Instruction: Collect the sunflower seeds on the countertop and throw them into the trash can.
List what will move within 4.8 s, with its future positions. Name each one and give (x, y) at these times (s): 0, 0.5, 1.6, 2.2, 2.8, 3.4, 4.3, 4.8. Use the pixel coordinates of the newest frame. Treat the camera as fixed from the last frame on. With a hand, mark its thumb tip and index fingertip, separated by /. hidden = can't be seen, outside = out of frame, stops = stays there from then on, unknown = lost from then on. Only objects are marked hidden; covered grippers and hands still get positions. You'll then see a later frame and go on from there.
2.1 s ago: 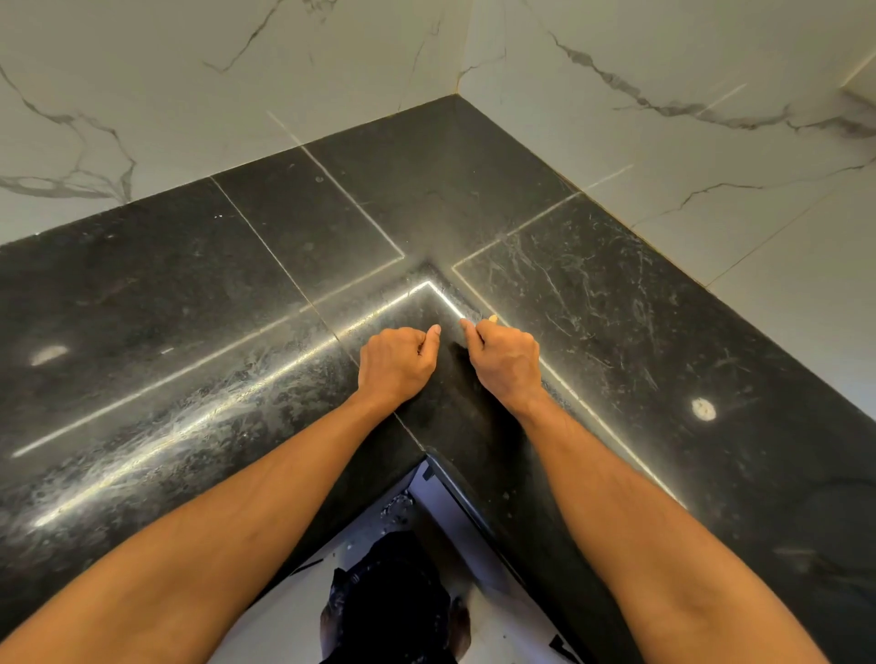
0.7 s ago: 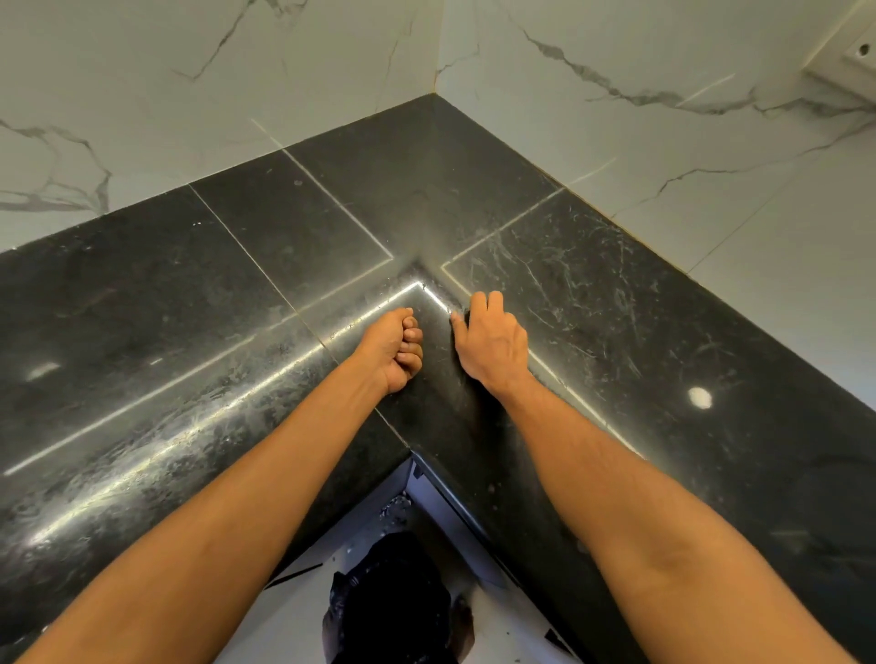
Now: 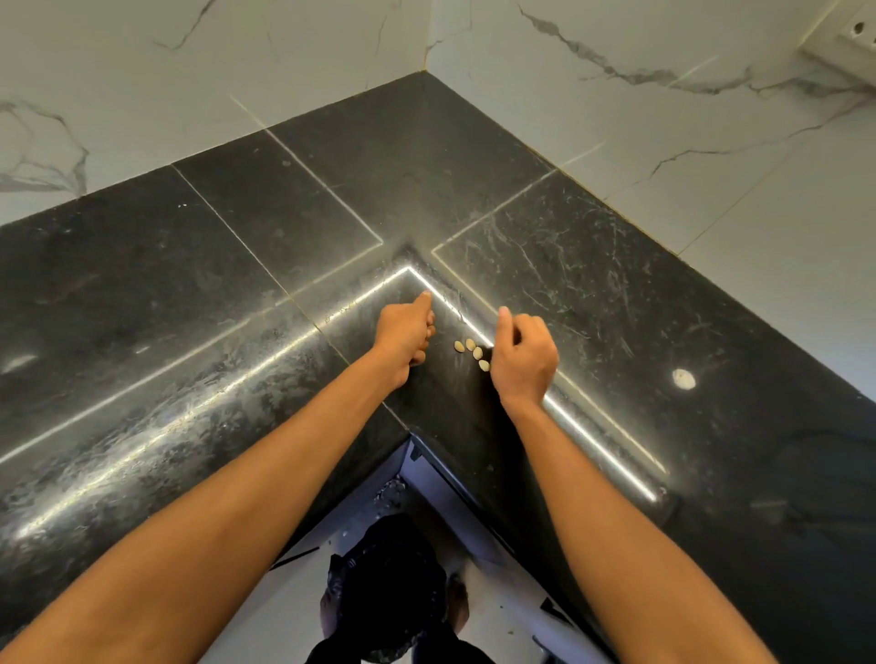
pale sunflower seed: (458, 346) (462, 348) hidden hidden (450, 313) hidden hidden hidden
pale sunflower seed: (485, 364) (485, 364) hidden (529, 373) hidden hidden hidden hidden
left hand: (427, 295)/(429, 321) (467, 324)/(456, 346) (462, 348)/(446, 355) (455, 358)/(446, 362) (444, 308)/(456, 316) (422, 309)/(432, 315) (417, 304)/(416, 333) (423, 290)/(423, 321)
right hand: (507, 312)/(507, 345) (476, 371)/(486, 359) (478, 372)/(472, 369) (512, 361)/(515, 355) (463, 359)/(479, 387) (474, 300)/(477, 332) (472, 321)/(474, 328) (528, 296)/(529, 316)

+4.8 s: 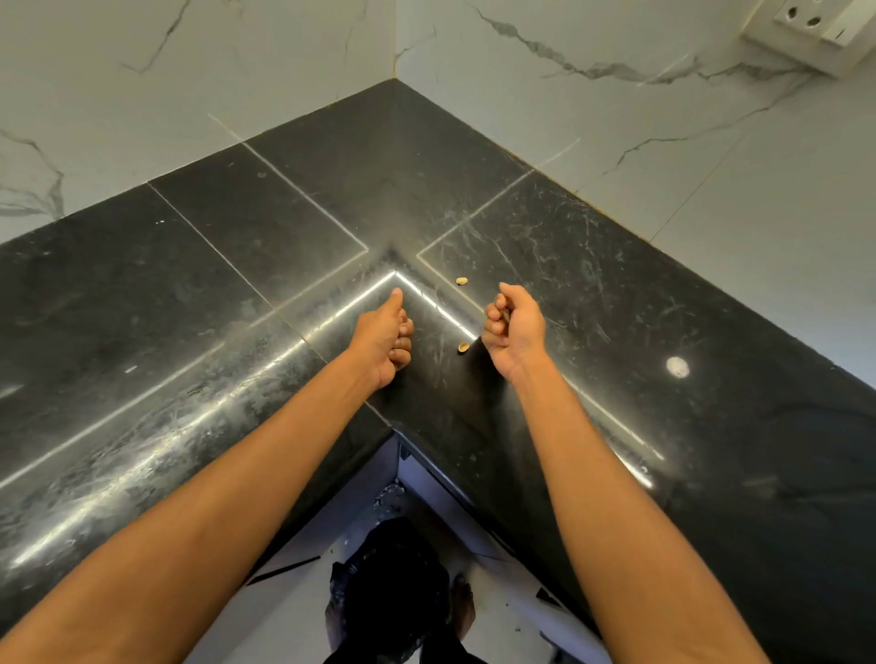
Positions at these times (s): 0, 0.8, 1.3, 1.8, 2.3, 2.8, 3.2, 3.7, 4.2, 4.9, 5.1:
pale sunflower seed: (461, 281) (461, 281) (461, 281) (461, 281) (461, 281) (461, 281) (456, 283) (435, 305) hidden hidden hidden
pale sunflower seed: (463, 348) (467, 325) (485, 311) hidden hidden hidden hidden hidden hidden hidden hidden
left hand: (398, 289)/(399, 319) (422, 312)/(402, 322) (406, 316)/(392, 331) (420, 310)/(400, 324) (407, 316)/(394, 330) (403, 312)/(384, 332) (407, 317)/(395, 347) (398, 321)/(390, 353) (390, 373)/(370, 409) outside outside
right hand: (500, 289)/(502, 308) (446, 318)/(472, 346) (472, 314)/(497, 338) (458, 305)/(492, 331) (491, 288)/(496, 301) (475, 252)/(475, 277) (456, 279)/(462, 275) (437, 303)/(441, 307) (450, 373)/(464, 386) (391, 663)/outside outside

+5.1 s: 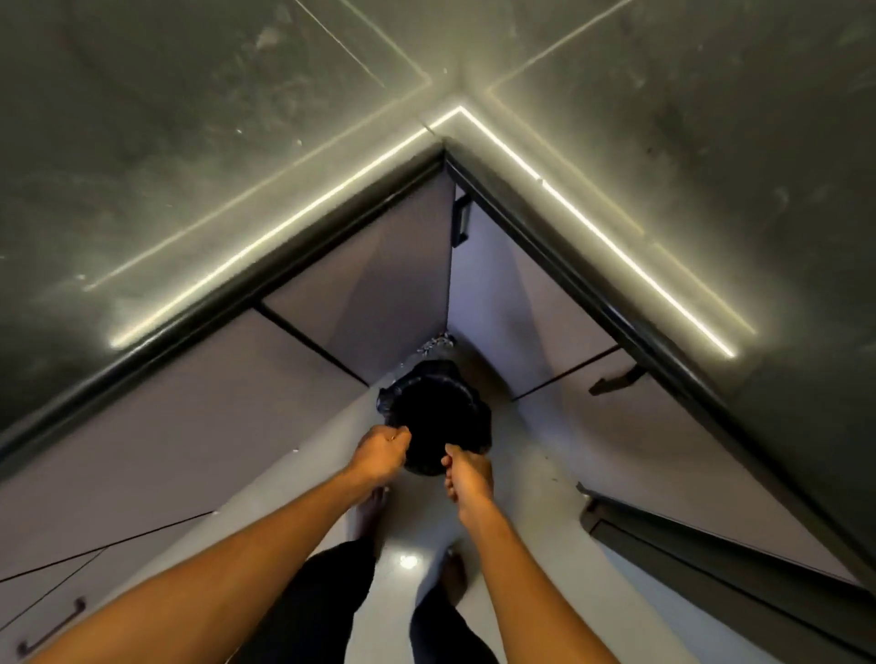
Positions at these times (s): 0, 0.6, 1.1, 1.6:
left hand: (403, 433)/(399, 455) (431, 412)/(432, 413) (422, 412)/(422, 386) (412, 409)/(416, 410)
right hand: (446, 451)/(442, 468) (450, 415)/(445, 413) (446, 429)/(438, 440) (447, 435)/(444, 449)

